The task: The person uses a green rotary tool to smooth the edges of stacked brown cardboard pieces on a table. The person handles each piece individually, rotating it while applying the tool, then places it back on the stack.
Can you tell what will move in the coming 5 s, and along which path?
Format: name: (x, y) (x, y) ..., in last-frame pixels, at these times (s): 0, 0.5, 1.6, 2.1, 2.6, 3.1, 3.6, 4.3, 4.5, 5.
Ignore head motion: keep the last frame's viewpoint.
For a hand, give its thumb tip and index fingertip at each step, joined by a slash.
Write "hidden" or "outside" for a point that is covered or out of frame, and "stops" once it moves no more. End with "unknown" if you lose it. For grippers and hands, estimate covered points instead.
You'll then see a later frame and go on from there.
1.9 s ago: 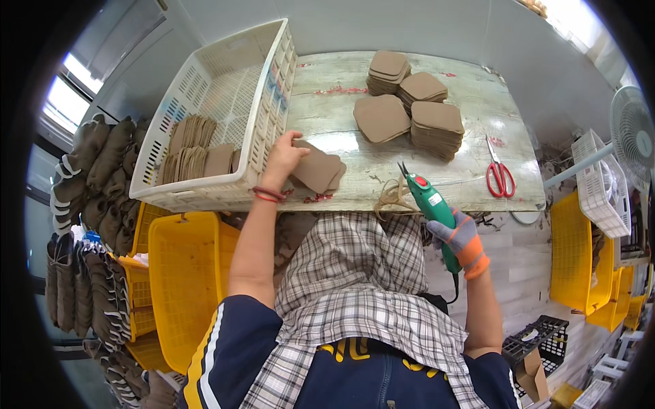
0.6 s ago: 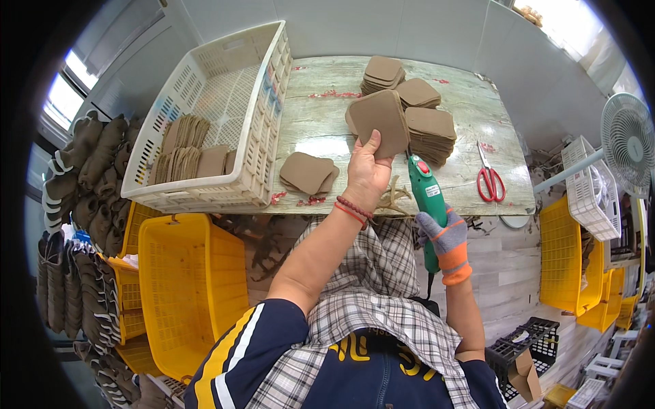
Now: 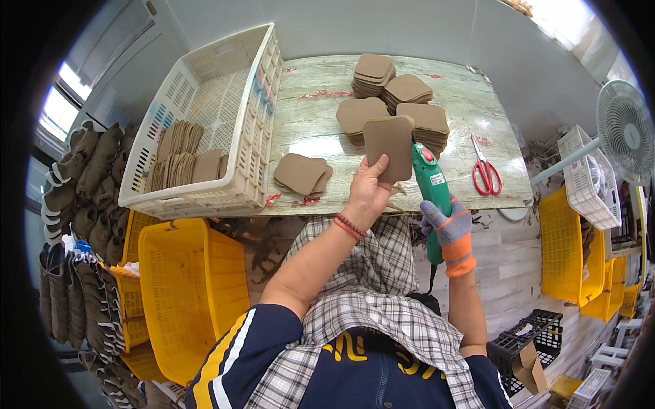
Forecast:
green rotary cutting tool: (433, 184) (442, 188) (429, 203) (424, 212) (417, 211) (418, 198) (424, 203) (422, 189) (424, 188) (432, 184)
brown cardboard piece: (389, 148) (388, 154) (366, 182) (356, 179) (363, 197) (311, 168) (294, 170) stops
brown cardboard piece: (361, 112) (361, 112) (361, 112) (361, 112) (361, 112) (361, 112) (361, 112) (362, 115) (368, 116) (384, 132)
left hand: (383, 154)/(384, 146) (377, 158)/(380, 146) (358, 174)/(359, 163) (352, 164)/(351, 159) (365, 185)/(367, 178) (306, 150)/(307, 141) (355, 128)/(346, 109) (363, 124)/(358, 112) (369, 125)/(365, 115) (383, 142)/(380, 129)
right hand: (422, 204)/(428, 196) (438, 213)/(442, 206) (426, 226)/(429, 215) (423, 236)/(426, 227) (415, 233)/(417, 225) (418, 221)/(420, 212) (420, 222)/(424, 214) (416, 211)/(422, 206) (419, 210)/(423, 206) (426, 207)/(429, 201)

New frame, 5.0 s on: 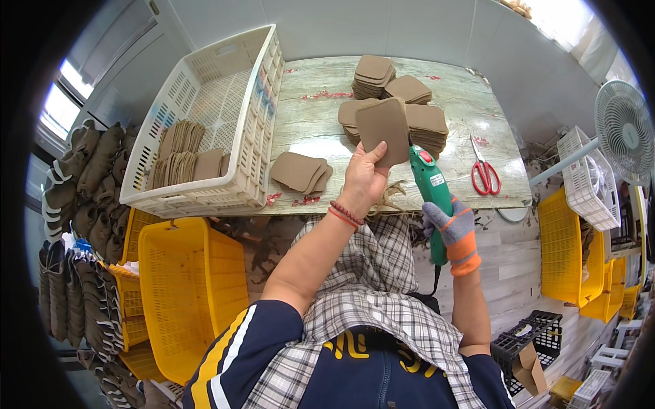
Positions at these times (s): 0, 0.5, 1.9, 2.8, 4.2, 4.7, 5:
green rotary cutting tool: (431, 183) (441, 175) (429, 202) (414, 202) (399, 209) (407, 192) (426, 192)
brown cardboard piece: (384, 132) (396, 151) (367, 178) (365, 195) (313, 155) (338, 138) (337, 148)
left hand: (382, 141)/(380, 129) (394, 162)/(393, 149) (359, 172)/(360, 162) (368, 182)/(372, 174) (315, 163)/(309, 156) (345, 153)/(337, 143) (321, 142)/(309, 128)
right hand: (425, 206)/(428, 200) (435, 196)/(438, 194) (428, 225)/(431, 218) (414, 227)/(417, 217) (395, 232)/(405, 221) (400, 216)/(412, 205) (418, 218)/(428, 205)

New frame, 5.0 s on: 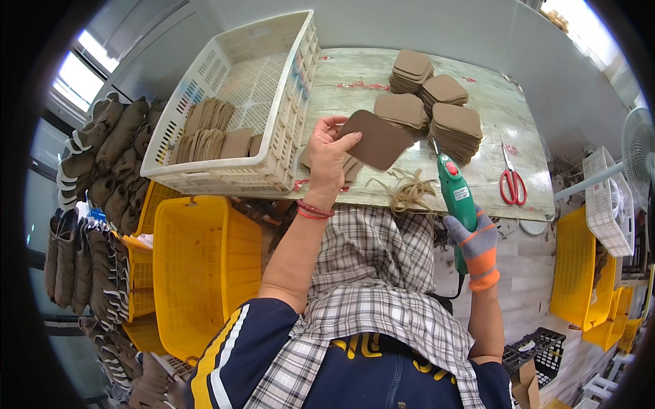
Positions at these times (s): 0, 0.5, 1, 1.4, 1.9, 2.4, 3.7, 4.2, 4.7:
green rotary cutting tool: (456, 194) (443, 204) (428, 220) (427, 220) (445, 216) (450, 213) (452, 181) (457, 181) (468, 176)
brown cardboard piece: (374, 140) (369, 187) (366, 190) (367, 197) (327, 152) stops
brown cardboard piece: (399, 108) (399, 108) (399, 108) (399, 108) (399, 108) (399, 108) (398, 106) (411, 119) (424, 144)
left hand: (358, 132)/(346, 117) (372, 175)/(376, 145) (374, 181)/(380, 147) (380, 188)/(393, 150) (314, 149)/(303, 135) (349, 128)/(350, 113) (400, 116)/(398, 109) (411, 130)/(410, 123) (424, 155)/(424, 146)
right hand: (446, 220)/(457, 208) (434, 235)/(445, 216) (421, 248)/(436, 224) (423, 250)/(437, 224) (437, 240)/(447, 226) (442, 234)/(450, 224) (443, 203)/(449, 199) (449, 203)/(453, 199) (459, 198)/(463, 195)

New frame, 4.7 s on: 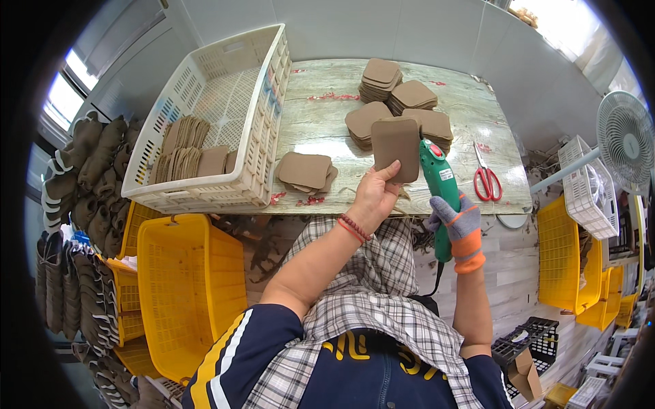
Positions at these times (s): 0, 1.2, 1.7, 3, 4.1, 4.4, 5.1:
green rotary cutting tool: (440, 177) (425, 201) (426, 209) (414, 205) (427, 198) (431, 188) (442, 185)
brown cardboard piece: (395, 150) (373, 181) (357, 181) (329, 181) (301, 168) stops
brown cardboard piece: (366, 118) (366, 118) (366, 118) (366, 118) (365, 114) (375, 120) (398, 140)
left hand: (396, 161)/(395, 152) (360, 190)/(367, 179) (351, 174)/(350, 167) (329, 169)/(330, 159) (367, 122)/(360, 112) (375, 127)/(372, 118) (397, 148)/(397, 139)
right hand: (432, 199)/(437, 196) (421, 226)/(427, 214) (426, 233)/(428, 225) (413, 229)/(414, 218) (421, 219)/(426, 214) (426, 209)/(430, 206) (436, 206)/(439, 203)

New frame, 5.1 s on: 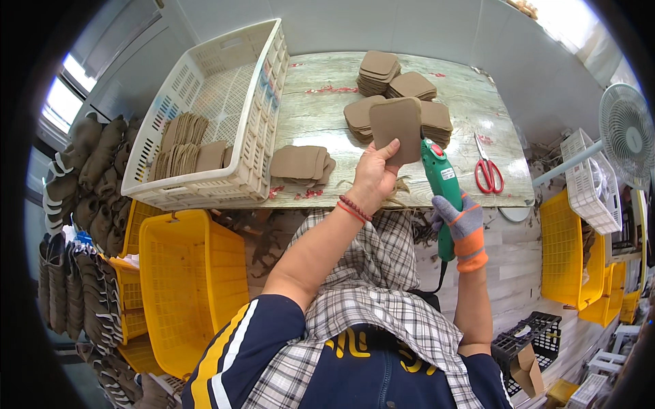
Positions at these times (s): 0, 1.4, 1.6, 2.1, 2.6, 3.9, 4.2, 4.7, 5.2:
green rotary cutting tool: (441, 177) (433, 192) (433, 189) (427, 201) (418, 202) (422, 196) (425, 192) (429, 176) (438, 172)
brown cardboard piece: (396, 131) (383, 172) (384, 176) (361, 166) (365, 182) (298, 154) stops
brown cardboard piece: (359, 112) (359, 112) (359, 112) (359, 112) (359, 112) (359, 112) (374, 102) (375, 101) (394, 118)
left hand: (395, 139)/(395, 130) (373, 177)/(380, 165) (373, 180)/(380, 170) (358, 151)/(356, 145) (366, 170)/(366, 162) (361, 117)/(350, 101) (364, 117)/(351, 107) (373, 113)/(369, 105) (387, 127)/(385, 120)
right hand: (435, 198)/(439, 195) (430, 218)/(436, 208) (429, 214)/(435, 206) (427, 226)/(431, 218) (417, 226)/(422, 219) (419, 218)/(425, 210) (419, 210)/(426, 208) (421, 198)/(428, 195) (428, 194)/(435, 189)

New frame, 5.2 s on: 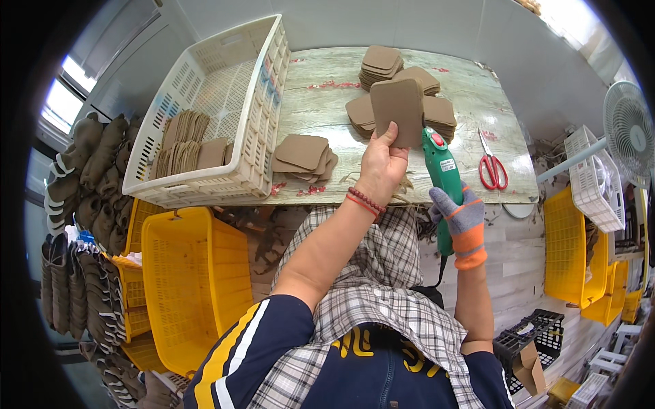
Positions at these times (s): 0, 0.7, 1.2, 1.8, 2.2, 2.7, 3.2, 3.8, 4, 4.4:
green rotary cutting tool: (442, 168) (458, 168) (445, 192) (439, 186) (434, 199) (422, 206) (415, 197) (428, 201) (432, 204) (430, 198)
brown cardboard piece: (397, 113) (401, 133) (383, 141) (387, 168) (367, 165) (363, 175) (369, 193) (342, 158) (300, 146) (298, 152)
left hand: (390, 122)/(388, 115) (388, 140)/(387, 128) (369, 142)/(373, 128) (373, 166)/(378, 154) (358, 152)/(359, 144) (359, 159)/(359, 153) (371, 180)/(374, 172) (334, 138)/(334, 135) (294, 127)/(294, 124) (357, 111)/(345, 97)
right hand: (432, 190)/(439, 185) (452, 192)/(456, 189) (441, 218)/(448, 205) (432, 212)/(440, 203) (434, 224)/(437, 216) (422, 232)/(427, 221) (415, 224)/(421, 214) (429, 229)/(434, 217) (429, 227)/(435, 215) (427, 221)/(433, 213)

